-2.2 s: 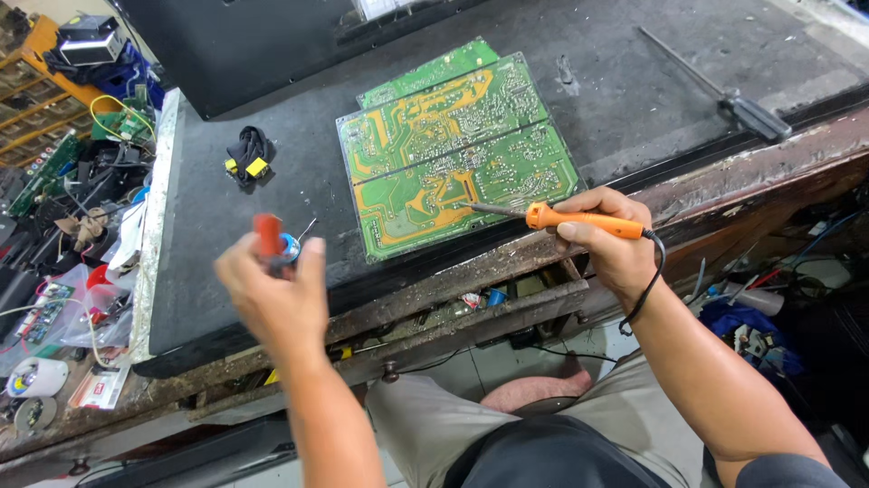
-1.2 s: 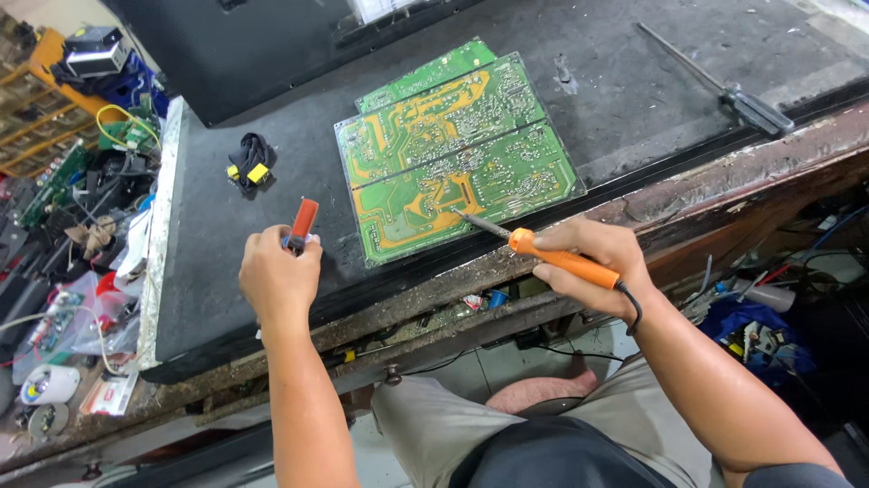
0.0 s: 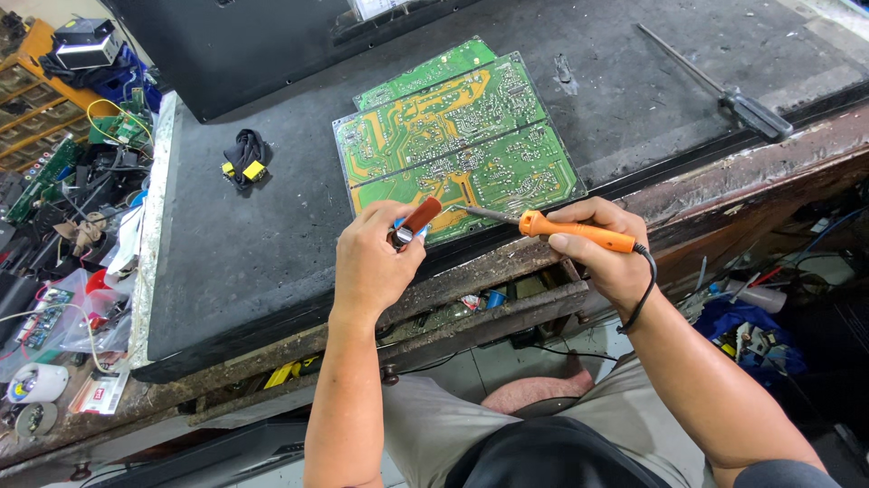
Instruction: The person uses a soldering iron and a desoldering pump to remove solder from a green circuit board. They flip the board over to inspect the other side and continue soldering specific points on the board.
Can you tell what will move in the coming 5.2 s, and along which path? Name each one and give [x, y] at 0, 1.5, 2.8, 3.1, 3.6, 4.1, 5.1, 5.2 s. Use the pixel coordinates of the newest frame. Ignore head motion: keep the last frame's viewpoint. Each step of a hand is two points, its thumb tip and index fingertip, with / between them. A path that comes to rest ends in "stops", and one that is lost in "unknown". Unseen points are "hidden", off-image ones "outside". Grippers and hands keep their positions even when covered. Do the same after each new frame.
orange soldering iron: [550, 226] [550, 223] [548, 224] [549, 223] [548, 222] [549, 221] [629, 205] [631, 208]
red and black desoldering pump: [409, 229] [254, 246] [361, 167] [363, 168] [367, 166] [370, 164] [421, 158] [399, 201]
blue solder wire spool: [406, 226] [298, 253] stops
left hand: [418, 239]/[415, 215] [299, 225]/[277, 240] [361, 161]/[359, 143] [366, 160]/[362, 144] [371, 162]/[369, 143] [373, 159]/[371, 140] [452, 180]/[450, 166] [433, 210]/[438, 207]
right hand: [563, 234]/[564, 214] [562, 235]/[559, 212] [562, 235]/[560, 212] [560, 234]/[559, 214] [559, 233]/[557, 213] [557, 231]/[555, 211] [639, 219]/[642, 195] [638, 224]/[641, 199]

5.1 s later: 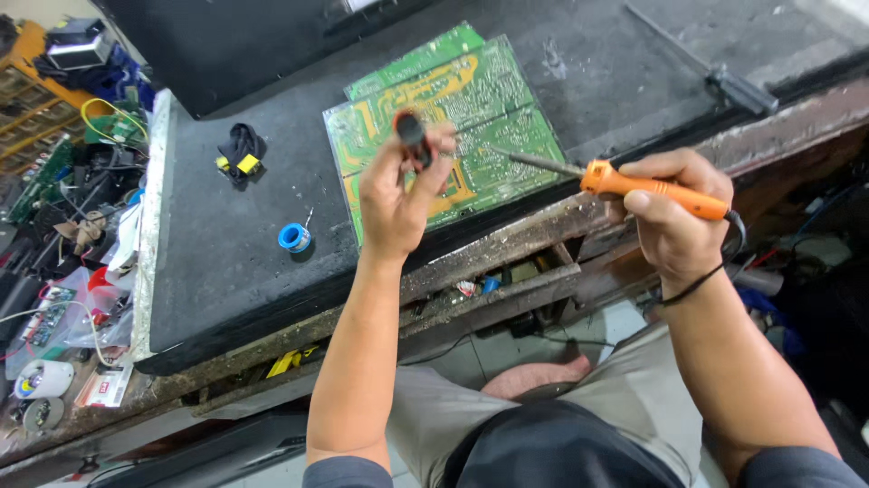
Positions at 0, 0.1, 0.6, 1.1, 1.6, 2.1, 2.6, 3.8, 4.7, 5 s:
orange soldering iron: [622, 184] [624, 187] [547, 205] [543, 205] [542, 200] [543, 195] [560, 195] [546, 205] stops
red and black desoldering pump: [414, 140] [393, 181] [387, 252] [357, 202] [360, 160] [361, 153] [393, 147] [378, 226] stops
left hand: [445, 161]/[444, 148] [427, 190]/[431, 186] [377, 242]/[404, 242] [369, 195]/[365, 178] [369, 153]/[365, 139] [361, 144]/[362, 131] [409, 146]/[417, 135] [392, 221]/[391, 207] [397, 218]/[397, 207] [401, 219]/[399, 207]
right hand: [632, 198]/[634, 175] [630, 203]/[633, 178] [557, 212]/[555, 192] [554, 212]/[551, 195] [552, 209]/[548, 190] [550, 202]/[546, 184] [569, 198]/[564, 181] [556, 212]/[554, 193] [555, 210]/[553, 192] [548, 214]/[548, 196]

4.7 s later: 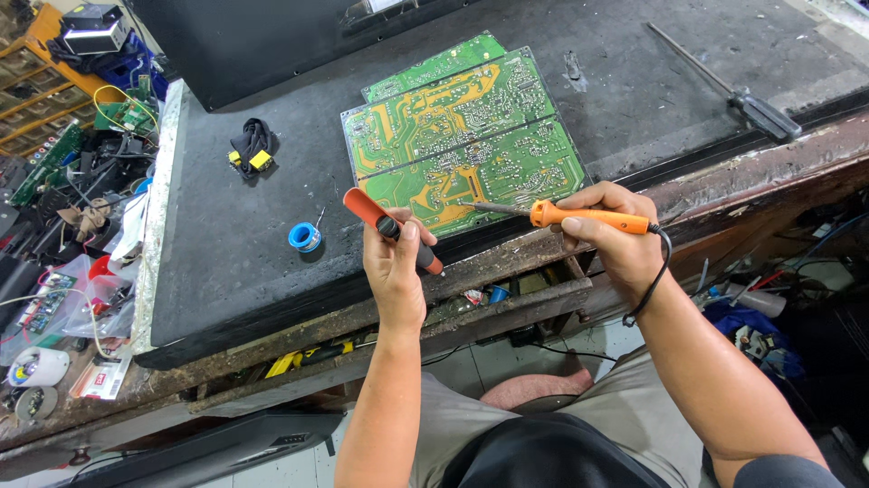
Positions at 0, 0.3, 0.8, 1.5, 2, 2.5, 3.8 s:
orange soldering iron: [559, 216] [555, 219] [551, 235] [554, 236] [550, 238] [550, 239] [623, 223]
red and black desoldering pump: [394, 232] [396, 231] [398, 230] [379, 196] [381, 161] [380, 160] [403, 266]
left hand: [411, 223]/[410, 212] [415, 224]/[412, 213] [418, 222]/[415, 212] [403, 195]/[402, 175] [389, 160]/[390, 139] [383, 154]/[388, 140] [385, 296]/[422, 287]
right hand: [570, 222]/[568, 204] [563, 226]/[563, 207] [550, 241]/[551, 222] [553, 244]/[553, 224] [550, 248]/[551, 227] [550, 248]/[552, 226] [630, 235]/[636, 216]

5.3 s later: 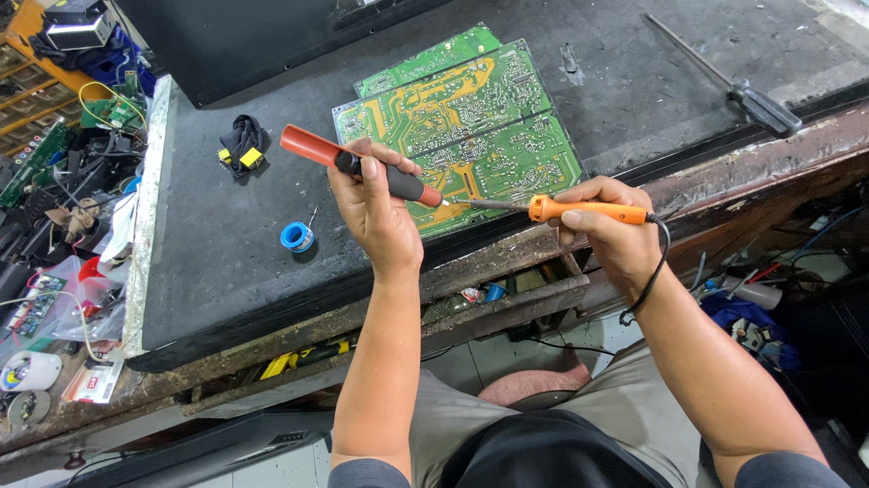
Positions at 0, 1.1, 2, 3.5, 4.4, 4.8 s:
orange soldering iron: [557, 209] [555, 208] [610, 212] [587, 191] [585, 207] [579, 212]
red and black desoldering pump: [364, 168] [371, 164] [427, 264] [408, 242] [409, 142] [405, 138]
left hand: [366, 162]/[366, 146] [374, 157]/[374, 141] [412, 279]/[460, 277] [425, 236]/[421, 223] [422, 133]/[416, 121] [414, 128]/[410, 114]
right hand: [568, 217]/[564, 198] [567, 217]/[564, 199] [617, 222]/[618, 197] [595, 199]/[592, 181] [586, 211]/[584, 193] [584, 216]/[581, 196]

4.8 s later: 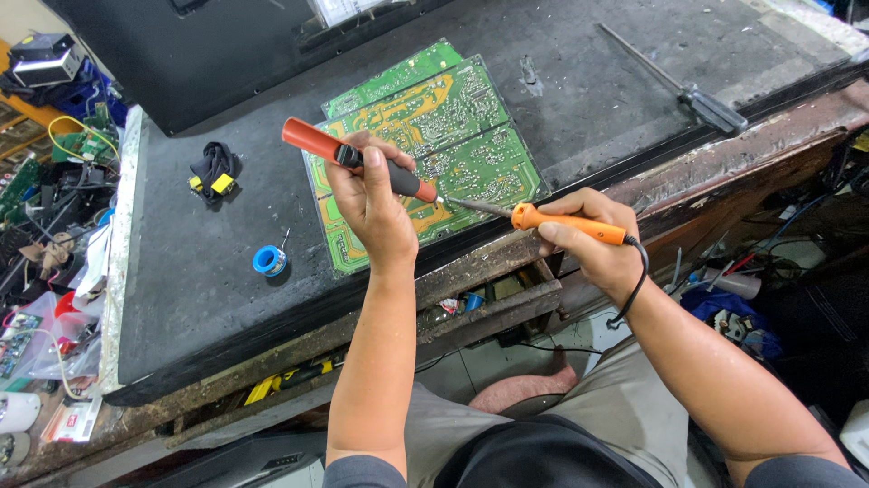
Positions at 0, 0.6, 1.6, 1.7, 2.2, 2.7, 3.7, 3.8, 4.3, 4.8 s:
orange soldering iron: [540, 221] [540, 221] [536, 228] [535, 229] [536, 229] [581, 210] [548, 208] [547, 207] [542, 211] [530, 233]
red and black desoldering pump: [363, 160] [384, 137] [363, 153] [362, 154] [366, 155] [375, 250] [376, 250] [359, 237] [355, 168] [357, 163]
left hand: [370, 150]/[367, 137] [400, 133]/[403, 122] [366, 146]/[370, 132] [366, 147]/[370, 134] [369, 148]/[376, 138] [397, 279]/[407, 252] [388, 248]/[393, 230] [377, 235]/[395, 219] [363, 163]/[366, 149] [357, 154]/[360, 141]
right hand: [545, 225]/[542, 205] [546, 228]/[546, 207] [537, 241]/[538, 215] [539, 241]/[541, 215] [542, 240]/[543, 214] [581, 222]/[590, 202] [555, 216]/[554, 197] [555, 215]/[554, 198] [553, 223]/[552, 198] [528, 247]/[531, 220]

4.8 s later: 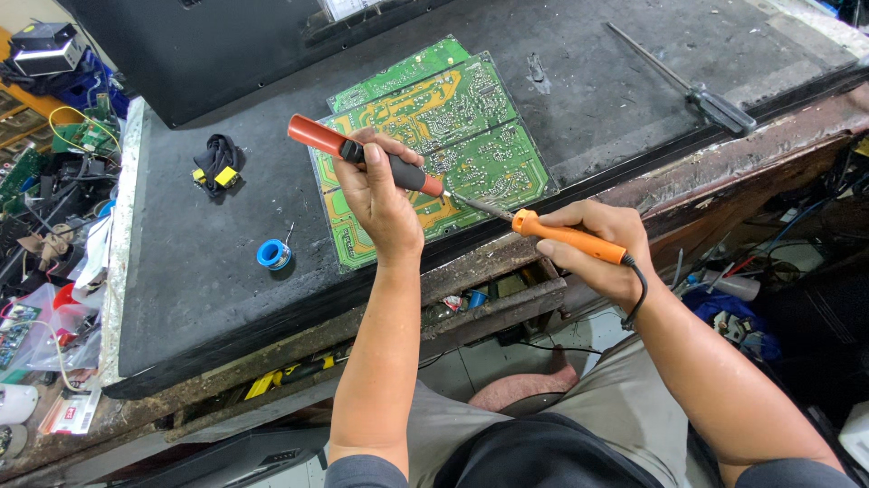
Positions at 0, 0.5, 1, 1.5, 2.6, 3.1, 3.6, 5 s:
orange soldering iron: [540, 230] [543, 226] [546, 226] [600, 205] [552, 201] [549, 203] [541, 190] [544, 187]
red and black desoldering pump: [368, 157] [369, 157] [373, 156] [387, 236] [348, 195] [368, 158] stops
left hand: [369, 148]/[371, 135] [370, 148]/[374, 136] [376, 147]/[383, 136] [416, 246]/[420, 245] [357, 188]/[358, 172] [376, 150]/[374, 139] [373, 146]/[370, 132] [379, 146]/[378, 132]
right hand: [538, 245]/[541, 217] [545, 239]/[546, 212] [556, 236]/[556, 212] [600, 217]/[609, 194] [556, 210]/[560, 190] [555, 212]/[559, 190] [543, 199]/[545, 178] [552, 195]/[551, 173]

